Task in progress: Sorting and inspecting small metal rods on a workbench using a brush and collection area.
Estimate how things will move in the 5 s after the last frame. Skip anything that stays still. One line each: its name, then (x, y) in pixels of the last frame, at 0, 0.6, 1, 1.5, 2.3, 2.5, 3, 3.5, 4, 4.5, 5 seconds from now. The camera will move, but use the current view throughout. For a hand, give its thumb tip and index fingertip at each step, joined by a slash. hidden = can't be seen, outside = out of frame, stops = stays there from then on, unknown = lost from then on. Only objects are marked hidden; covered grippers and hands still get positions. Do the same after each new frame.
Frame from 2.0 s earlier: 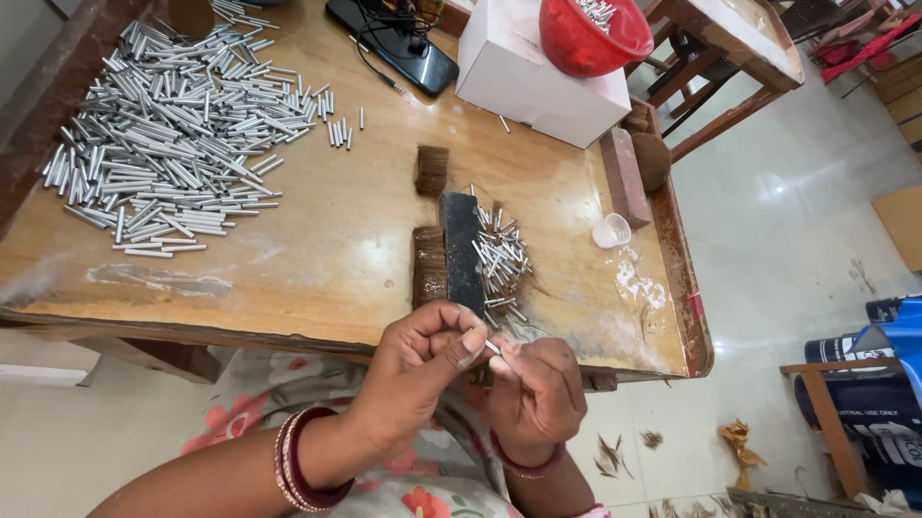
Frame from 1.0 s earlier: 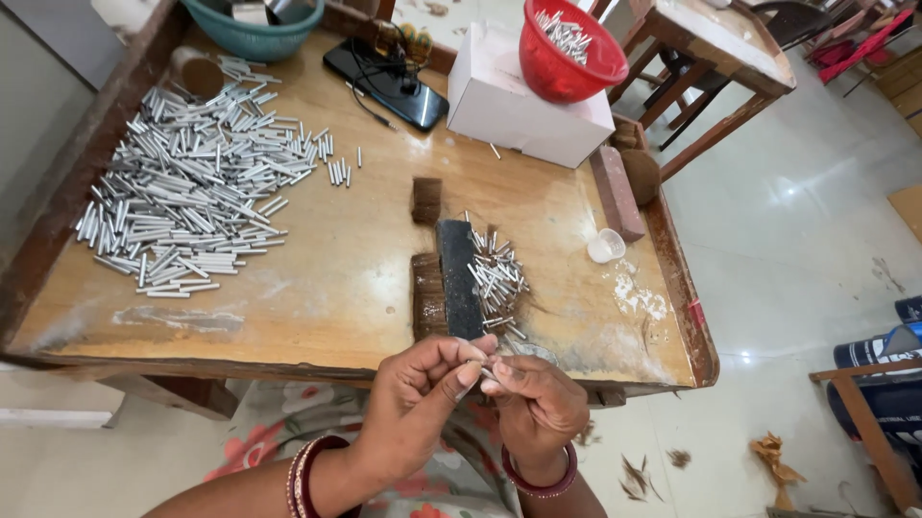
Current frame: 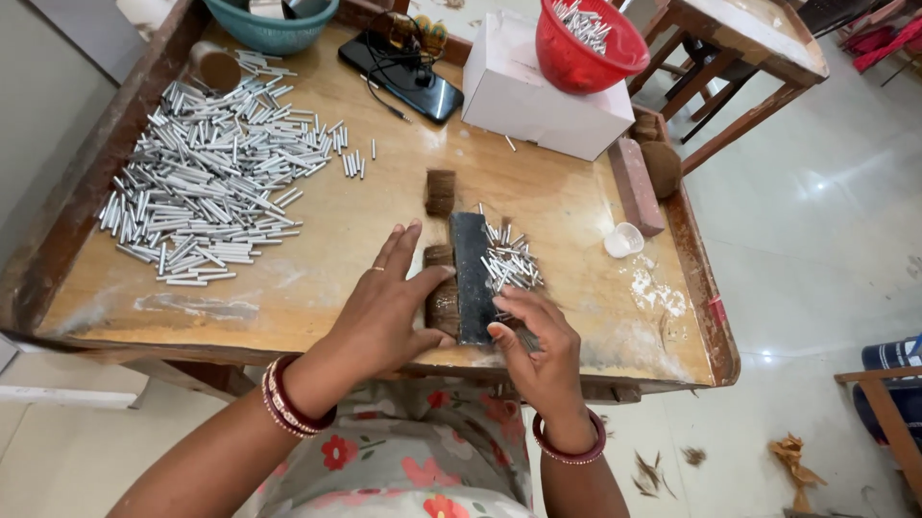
small tuft of brown bristles: hidden hidden hidden hidden hidden (482, 358) (532, 357) (541, 354) (535, 353) (525, 371) (514, 365)
left hand: (446, 344)/(450, 264) (401, 286)/(378, 235) (427, 334)/(424, 301) (433, 339)/(430, 329) (442, 335)/(437, 345) (470, 353)/(460, 361) (399, 274)/(401, 268) (332, 205)/(341, 194) (487, 329)/(493, 328) (483, 338)/(491, 339) (482, 354)/(488, 345)
right hand: (500, 318)/(507, 294) (459, 334)/(467, 324) (445, 327)/(448, 321) (482, 334)/(485, 328) (509, 350)/(513, 330) (475, 378)/(484, 336) (510, 353)/(513, 346) (523, 349)/(527, 341) (532, 360)/(529, 349) (516, 366)/(530, 362) (508, 368)/(530, 361)

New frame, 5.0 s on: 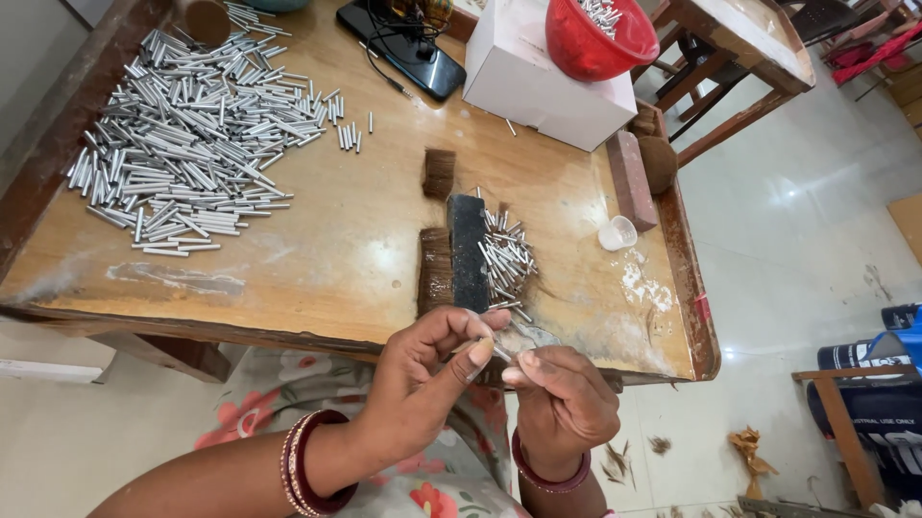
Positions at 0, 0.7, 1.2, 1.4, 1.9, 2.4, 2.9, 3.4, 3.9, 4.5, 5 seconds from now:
small tuft of brown bristles: hidden hidden hidden hidden hidden hidden hidden (447, 315) (487, 341) (543, 358) (542, 357)
left hand: (481, 349)/(485, 340) (480, 358)/(491, 354) (480, 360)/(481, 356) (460, 295)/(455, 260) (475, 325)/(449, 243) (415, 310)/(422, 239) (423, 323)/(422, 285) (432, 329)/(429, 316) (479, 344)/(467, 349) (336, 197)/(340, 191) (318, 177)/(326, 164)
right hand: (505, 363)/(529, 358) (503, 360)/(514, 361) (499, 356)/(506, 359) (522, 293)/(531, 284) (484, 318)/(487, 298) (504, 325)/(486, 274) (443, 318)/(445, 312) (472, 317)/(473, 310) (486, 349)/(493, 334) (527, 354)/(528, 345) (525, 352)/(527, 344)

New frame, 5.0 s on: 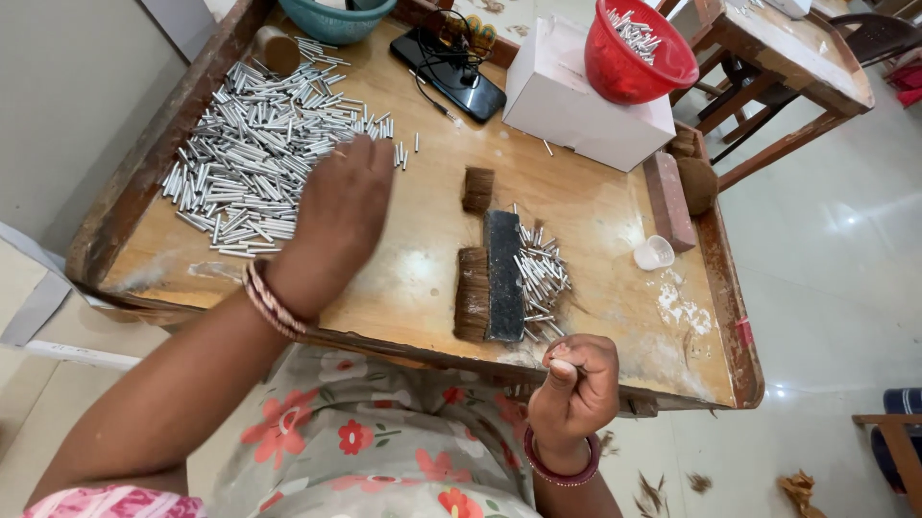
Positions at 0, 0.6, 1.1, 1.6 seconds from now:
small silver metal tube: hidden (539, 351) (539, 363) (542, 370)
small tuft of brown bristles: (578, 368) (573, 369) (549, 372) (553, 379)
left hand: (375, 189)/(382, 177) (525, 339)/(528, 341) (527, 358)/(532, 357) (526, 366)/(531, 365)
right hand: (561, 361)/(563, 355) (567, 372)/(564, 361) (541, 373)/(561, 368) (546, 379)/(568, 371)

